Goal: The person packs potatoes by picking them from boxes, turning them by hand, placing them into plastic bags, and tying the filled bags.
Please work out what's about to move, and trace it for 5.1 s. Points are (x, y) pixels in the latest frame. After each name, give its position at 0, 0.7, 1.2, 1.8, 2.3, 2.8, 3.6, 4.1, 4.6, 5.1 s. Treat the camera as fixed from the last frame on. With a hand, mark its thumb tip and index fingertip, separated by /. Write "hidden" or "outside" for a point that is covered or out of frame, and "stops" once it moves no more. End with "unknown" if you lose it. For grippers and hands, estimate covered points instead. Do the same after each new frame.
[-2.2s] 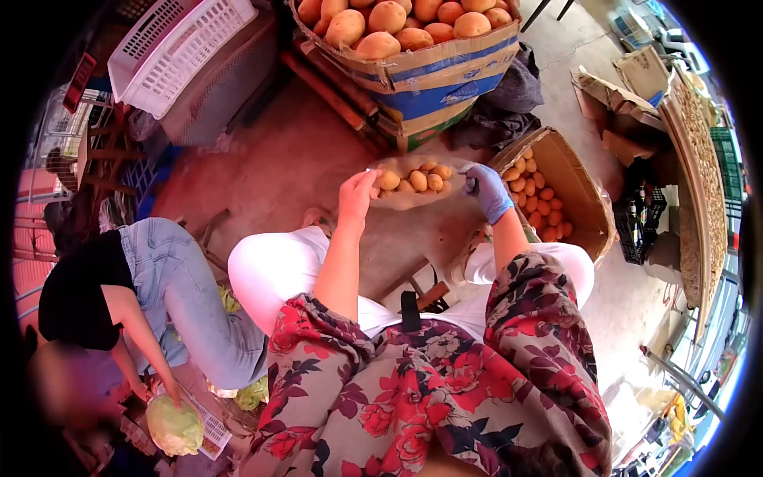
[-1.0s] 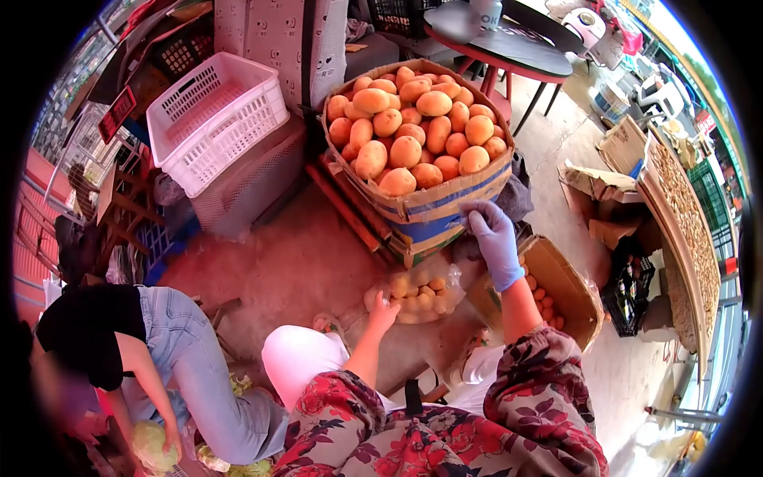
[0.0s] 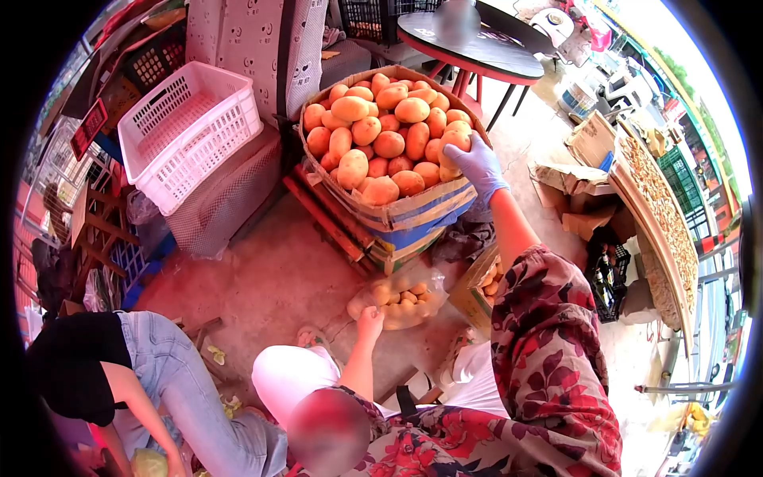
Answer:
clear plastic bag of potatoes: (403, 299) (401, 301) (408, 300) (402, 302) (407, 309) (409, 323) (390, 353) (377, 364) (390, 368) (379, 365)
oval yellow potato: (454, 148) (420, 159) (493, 228) (401, 305) hidden hidden hidden hidden hidden hidden
left hand: (381, 312)/(374, 306) (375, 316)/(370, 308) (377, 320)/(367, 314) (379, 310)/(381, 302) (375, 311)/(378, 306) (380, 309)/(390, 311) (302, 345)/(329, 349) (297, 383)/(328, 376) (314, 373)/(342, 364) (313, 374)/(338, 364)
right hand: (448, 147)/(463, 143) (417, 154)/(433, 153) (510, 233)/(485, 218) (403, 301)/(413, 297) (440, 309)/(451, 300) (433, 294)/(431, 307) (453, 286)/(424, 307) (436, 290)/(407, 310) (449, 291)/(422, 308) (446, 290)/(419, 307)

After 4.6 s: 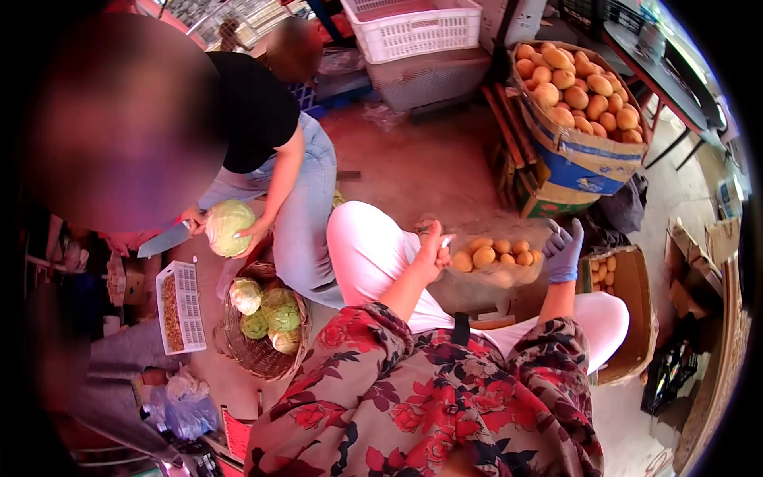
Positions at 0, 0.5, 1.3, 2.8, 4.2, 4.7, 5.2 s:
clear plastic bag of potatoes: (496, 258) (490, 249) (497, 252) (494, 264) (500, 260) (512, 261) (556, 272)
left hand: (435, 221)/(456, 237) (434, 220)/(454, 233) (495, 248)/(500, 247) (479, 251)/(475, 258) (494, 257)/(487, 259) (508, 246)/(503, 245) (566, 231)/(564, 232)
right hand: (578, 221)/(551, 222) (575, 220)/(548, 221) (518, 256)/(513, 248) (530, 267)/(530, 269) (525, 265)/(521, 267) (499, 258)/(497, 257) (573, 240)/(563, 240)

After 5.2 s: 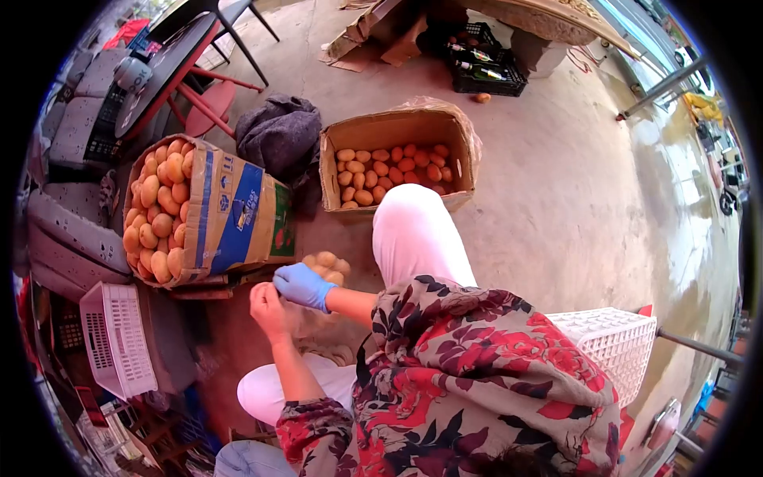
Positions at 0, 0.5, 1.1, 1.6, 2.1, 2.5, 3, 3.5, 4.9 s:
clear plastic bag of potatoes: (322, 272) (555, 132) (526, 234) (510, 199) (499, 164) (505, 165) (503, 169) (503, 169) hidden
left hand: (267, 286)/(270, 285) (711, 287)/(635, 174) (542, 242)/(536, 232) (469, 170)/(480, 181) (467, 163)/(483, 177) (467, 161)/(483, 174) (441, 161)/(456, 162) (260, 309)/(265, 300) outside
right hand: (275, 279)/(279, 284) (656, 254)/(647, 201) (547, 220)/(544, 233) (549, 169)/(538, 181) (518, 160)/(515, 161) (513, 173)/(515, 176) (475, 177)/(467, 171) (281, 276)/(271, 281) outside

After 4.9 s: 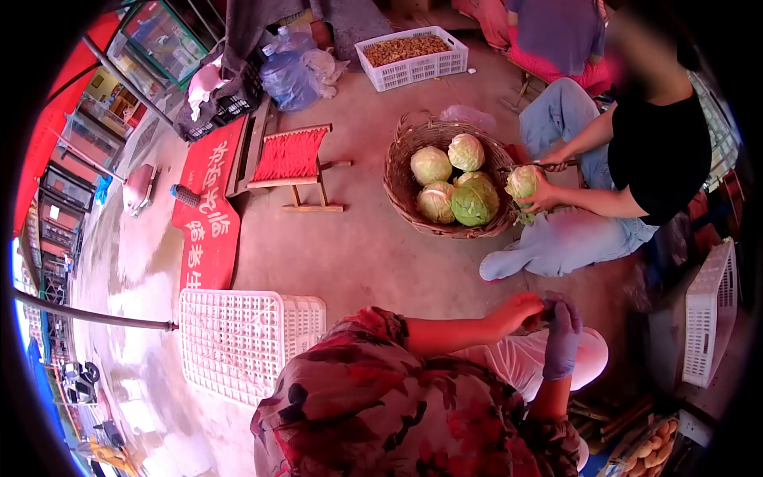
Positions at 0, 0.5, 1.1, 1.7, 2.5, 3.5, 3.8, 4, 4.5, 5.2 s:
left hand: (539, 303)/(538, 311) (630, 383)/(627, 387) (612, 400)/(610, 400) (703, 347)/(700, 356) (680, 197)/(672, 202) (114, 163)/(123, 150) (112, 156)/(120, 146) (115, 156)/(121, 146) (110, 160)/(114, 150) (152, 97)/(156, 91)
right hand: (560, 302)/(552, 295) (640, 389)/(641, 381) (616, 404)/(614, 398) (700, 402)/(695, 397) (696, 204)/(677, 224) (210, 57)/(199, 71) (186, 74)/(180, 88) (178, 89)/(173, 102) (161, 105)/(158, 115) (202, 81)/(198, 86)

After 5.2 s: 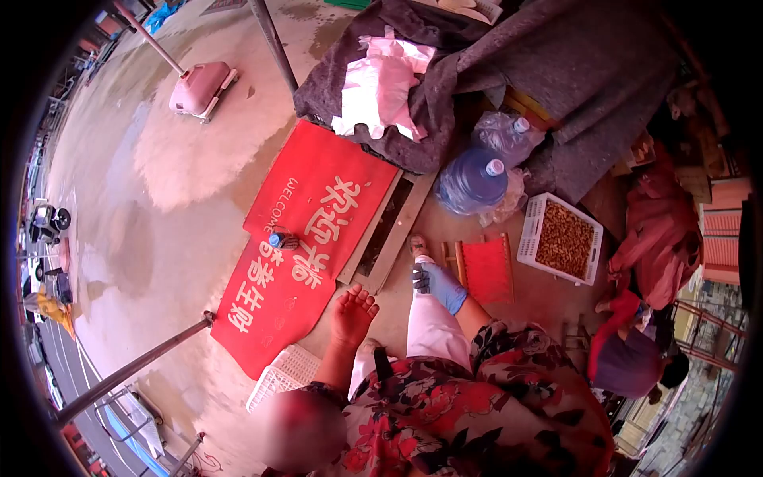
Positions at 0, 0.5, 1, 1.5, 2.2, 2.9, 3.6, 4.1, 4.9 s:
white plastic bag: (403, 52) (403, 52) (403, 52) (403, 52) (401, 53) (409, 46) (396, 194) (308, 348) (364, 461)
left hand: (345, 292)/(358, 287) (368, 126)/(376, 121) (353, 132)/(359, 129) (356, 151)/(360, 153) (392, 90)/(383, 92) (395, 101)/(402, 109) (405, 221)/(404, 201) (313, 386)/(320, 350) outside
right hand: (421, 263)/(411, 268) (407, 107)/(409, 110) (386, 98)/(390, 99) (382, 79)/(383, 74) (413, 71)/(415, 61) (427, 68)/(424, 59) (427, 157)/(403, 173) (324, 358)/(315, 353) (385, 473)/(377, 468)

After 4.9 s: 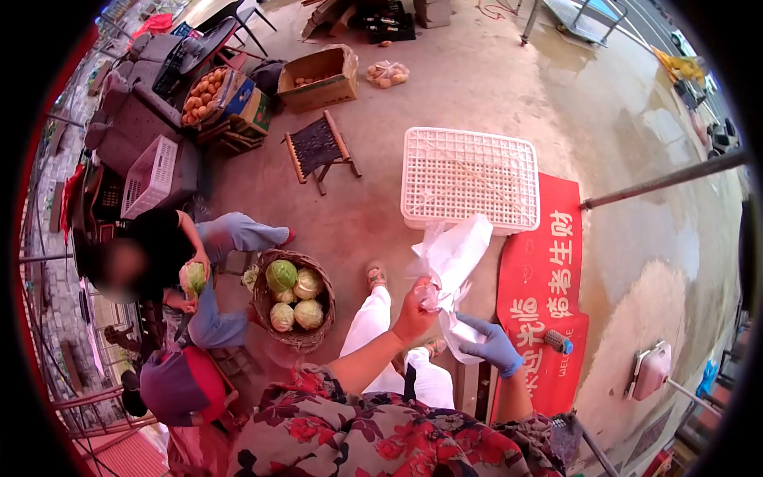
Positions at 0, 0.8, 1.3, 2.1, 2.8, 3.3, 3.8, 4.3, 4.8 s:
white plastic bag: (453, 268) (244, 127) (235, 65) (219, 78) (270, 75) (269, 70) (261, 81) (262, 78) (270, 70)
left hand: (439, 305)/(440, 290) (251, 145)/(246, 141) (239, 67)/(238, 68) (223, 78)/(224, 77) (272, 77)/(272, 78) (264, 74)/(264, 73) (260, 81)/(264, 80) (267, 85)/(268, 83) (271, 74)/(273, 74)
right hand: (461, 345)/(459, 319) (282, 135)/(286, 128) (251, 72)/(249, 67) (224, 73)/(225, 73) (273, 73)/(276, 74) (285, 57)/(284, 59) (271, 80)/(271, 80) (271, 68)/(273, 68) (267, 71)/(267, 74)

